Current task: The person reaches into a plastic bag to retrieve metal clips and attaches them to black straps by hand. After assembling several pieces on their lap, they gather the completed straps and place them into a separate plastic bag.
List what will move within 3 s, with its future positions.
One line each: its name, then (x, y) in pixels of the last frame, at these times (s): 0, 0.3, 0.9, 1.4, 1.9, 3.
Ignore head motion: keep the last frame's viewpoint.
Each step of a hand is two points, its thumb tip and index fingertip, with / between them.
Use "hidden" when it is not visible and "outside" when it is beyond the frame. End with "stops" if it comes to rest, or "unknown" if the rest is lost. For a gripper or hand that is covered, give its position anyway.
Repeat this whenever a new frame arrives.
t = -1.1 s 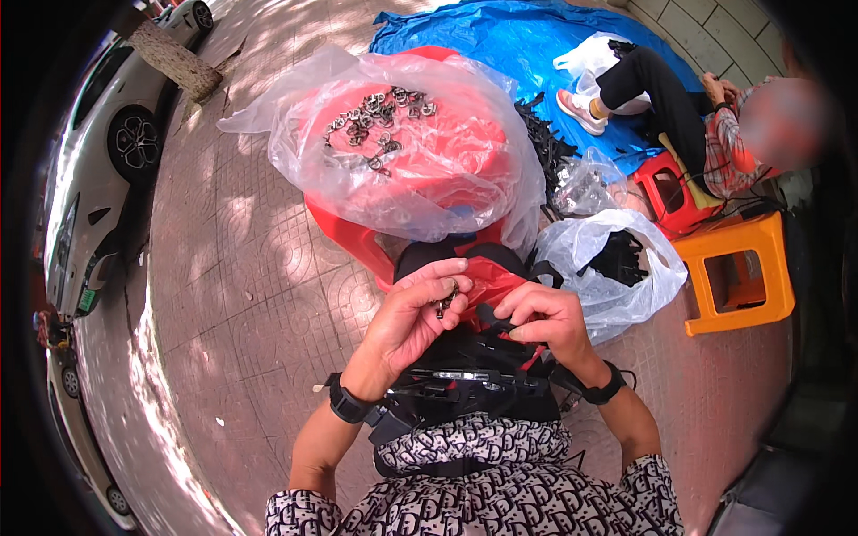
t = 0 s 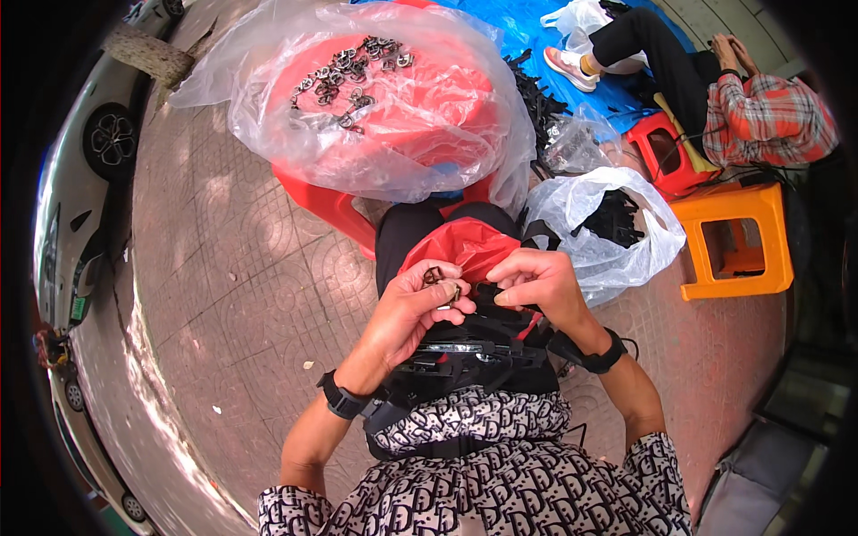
bunch of metal clips: (440, 285) (446, 286) (450, 301) (449, 306) (446, 297) (448, 316)
black strap: (489, 293) (487, 294) (486, 297) (472, 297) (472, 291) (476, 302)
left hand: (452, 283)/(461, 272) (463, 289)/(467, 276) (449, 279)/(466, 280) (452, 282)/(467, 275) (447, 279)/(458, 274) (458, 281)/(470, 288)
right hand: (502, 298)/(494, 277) (499, 299)/(490, 279) (495, 302)/(486, 281) (482, 304)/(471, 286) (481, 302)/(470, 280) (484, 306)/(473, 290)

